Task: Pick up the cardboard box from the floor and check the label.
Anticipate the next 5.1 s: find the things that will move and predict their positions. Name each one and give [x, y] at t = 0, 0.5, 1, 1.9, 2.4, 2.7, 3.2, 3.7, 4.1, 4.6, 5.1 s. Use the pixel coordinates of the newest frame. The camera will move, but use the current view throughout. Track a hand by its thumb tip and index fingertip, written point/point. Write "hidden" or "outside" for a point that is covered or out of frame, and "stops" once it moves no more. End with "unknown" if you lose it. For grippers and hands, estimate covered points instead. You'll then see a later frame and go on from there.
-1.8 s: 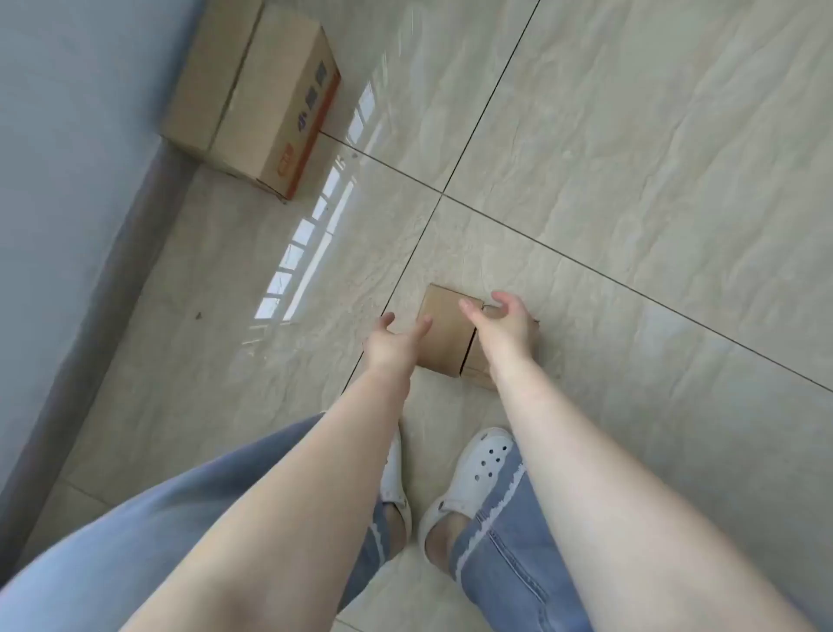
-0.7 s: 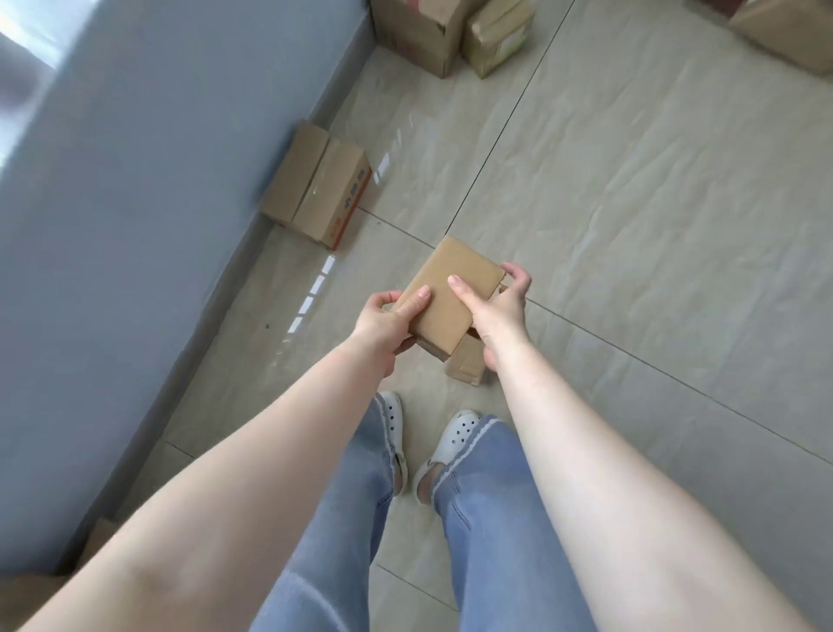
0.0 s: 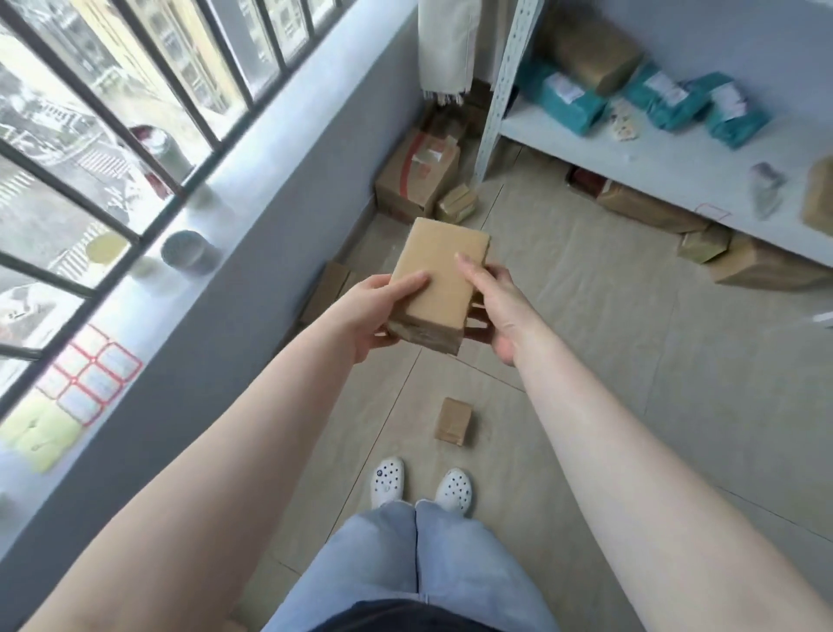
small cardboard box with white shipping label: [439, 283] [445, 253] [436, 254] [419, 238] [433, 216] [428, 238] [476, 186] [430, 223] [452, 183] [502, 182] [654, 154]
left hand: [430, 272]/[421, 287] [450, 246]/[438, 269] [435, 209]/[435, 244] [393, 233]/[420, 203] [432, 244]/[407, 163] [437, 198]/[436, 190] [438, 218]/[403, 179] [397, 210]/[425, 124] [421, 152]/[400, 92] [486, 190]/[488, 161] [646, 153]/[626, 133]
right hand: [453, 257]/[464, 264] [453, 240]/[454, 253] [438, 220]/[431, 241] [436, 230]/[431, 226] [490, 169]/[424, 227] [443, 192]/[435, 202] [494, 180]/[460, 197] [455, 228]/[512, 161] [465, 188]/[479, 175] [508, 183]/[530, 173] [666, 160]/[672, 152]

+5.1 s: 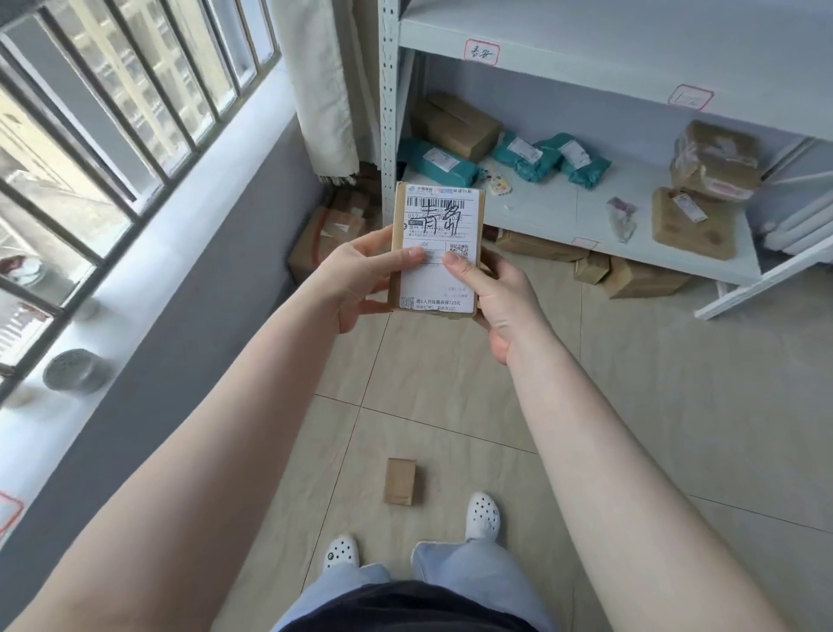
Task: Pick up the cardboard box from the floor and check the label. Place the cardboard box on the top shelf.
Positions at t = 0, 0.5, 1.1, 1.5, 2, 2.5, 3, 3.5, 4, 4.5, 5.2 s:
small cardboard box with white shipping label: [437, 249] [575, 209] [582, 120] [568, 37] outside outside outside outside outside outside outside
left hand: [426, 252]/[421, 232] [587, 209]/[567, 196] [594, 111]/[573, 106] [574, 25]/[567, 22] outside outside outside outside outside outside outside
right hand: [442, 255]/[449, 247] [599, 207]/[598, 202] [604, 110]/[594, 114] [584, 24]/[581, 28] outside outside outside outside outside outside outside

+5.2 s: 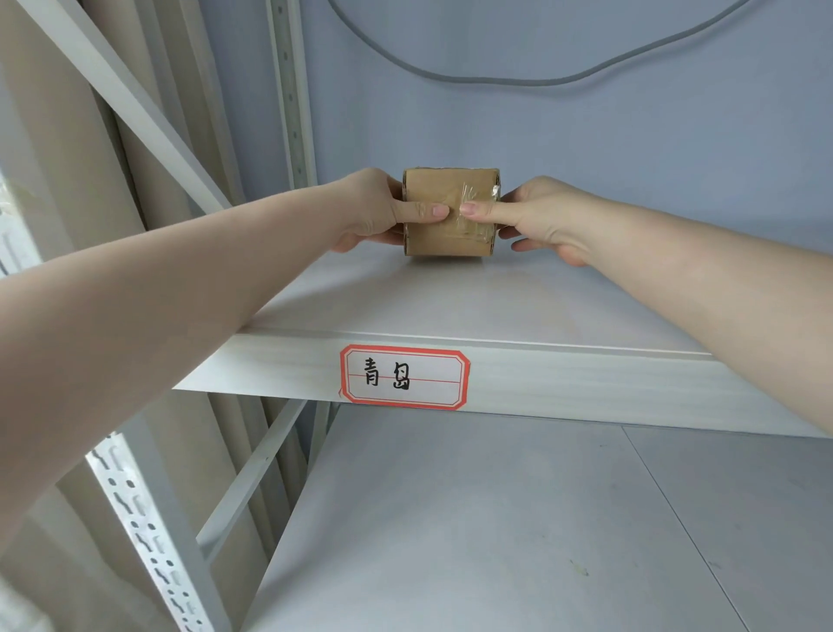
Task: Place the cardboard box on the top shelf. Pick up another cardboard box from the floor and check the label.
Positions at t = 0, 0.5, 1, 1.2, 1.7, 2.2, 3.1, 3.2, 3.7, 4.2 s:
left hand: [448, 213]/[430, 213] [454, 219]/[429, 222] [455, 217]/[429, 218] [456, 216]/[427, 215] [459, 208]/[420, 216] [390, 177]/[366, 171] unknown
right hand: [457, 204]/[478, 215] [460, 212]/[481, 225] [459, 213]/[479, 229] [458, 213]/[480, 229] [453, 212]/[488, 218] [496, 152]/[508, 147] unknown

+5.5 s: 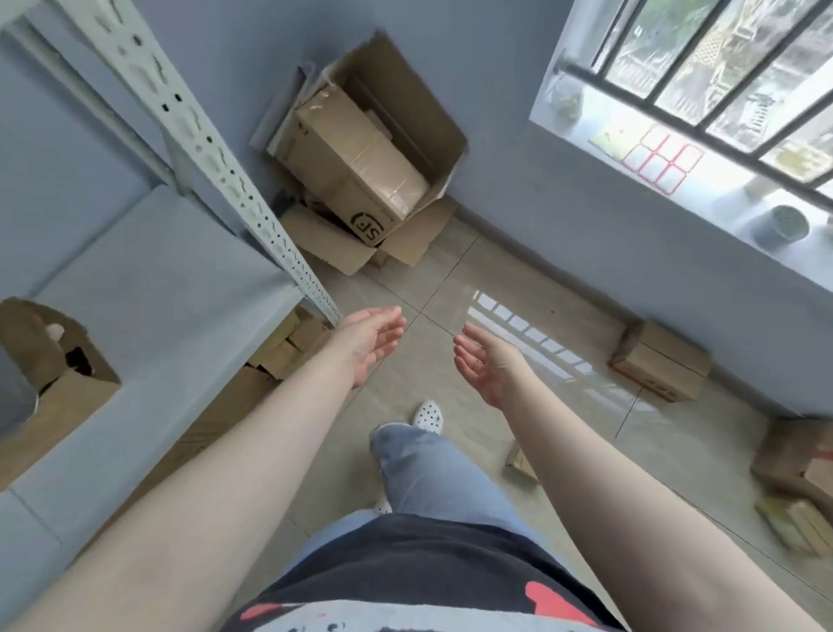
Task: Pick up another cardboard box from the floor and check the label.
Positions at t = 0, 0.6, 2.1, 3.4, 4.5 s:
small taped cardboard box with handwritten numbers on label: [522, 463] [522, 463] [522, 463] [822, 492] outside
left hand: [403, 312]/[400, 312] [550, 245]/[549, 243] [557, 462]/[557, 445] outside outside
right hand: [459, 326]/[459, 330] [585, 290]/[582, 295] [547, 477]/[536, 487] outside outside

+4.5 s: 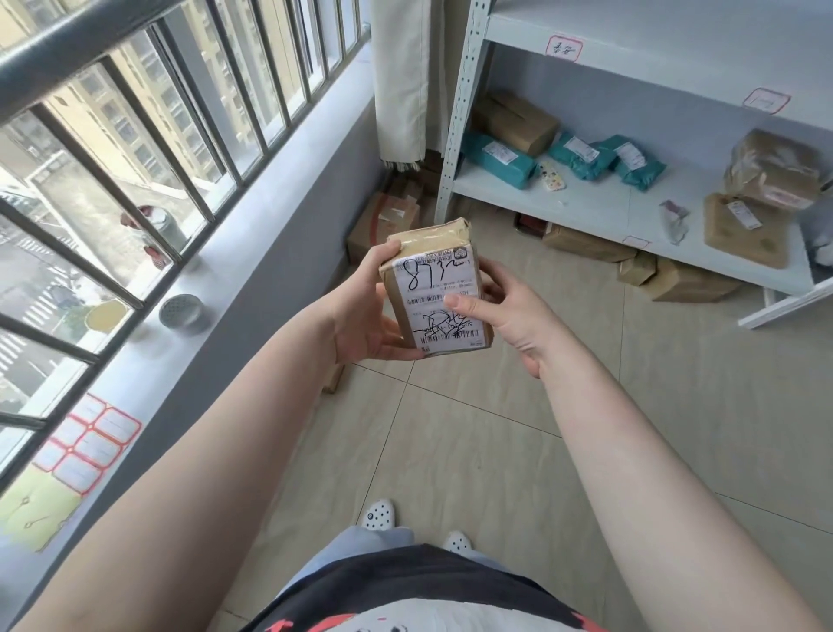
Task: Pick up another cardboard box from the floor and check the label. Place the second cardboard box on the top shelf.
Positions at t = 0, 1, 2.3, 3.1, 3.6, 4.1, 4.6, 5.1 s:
small taped cardboard box with handwritten numbers on label: [436, 289] [440, 310] [505, 236] [586, 139] [592, 70] [621, 15] outside outside
left hand: [403, 242]/[436, 298] [435, 310]/[434, 232] [503, 240]/[484, 220] [612, 115]/[600, 112] [611, 30]/[602, 31] outside outside outside
right hand: [437, 302]/[460, 258] [442, 306]/[452, 251] [518, 234]/[519, 233] [624, 106]/[620, 113] [621, 24]/[615, 38] outside outside outside

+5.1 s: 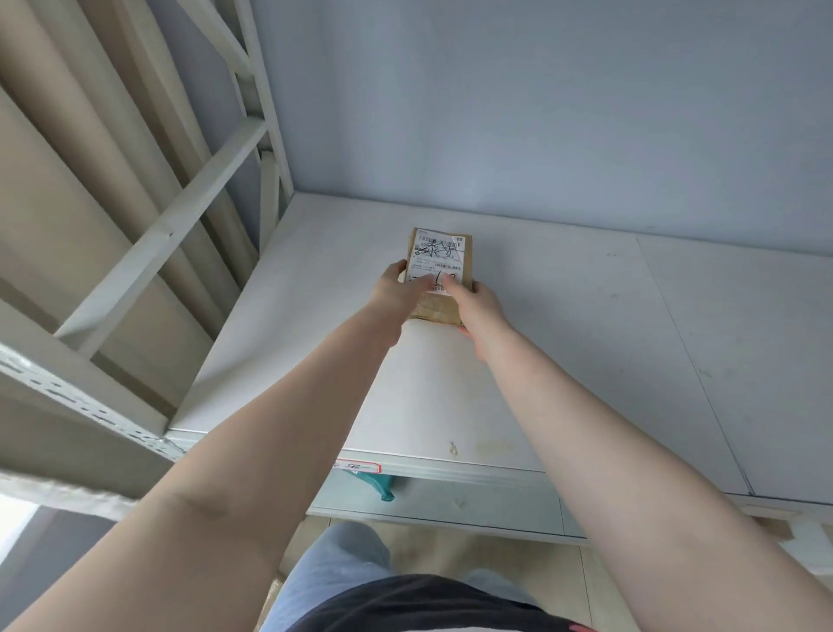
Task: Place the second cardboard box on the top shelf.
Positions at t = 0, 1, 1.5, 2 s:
left hand: [433, 277]/[412, 263] [424, 291]/[409, 251] [424, 287]/[408, 248] [429, 287]/[395, 251]
right hand: [442, 276]/[441, 280] [439, 289]/[450, 267] [442, 286]/[454, 265] [442, 287]/[470, 273]

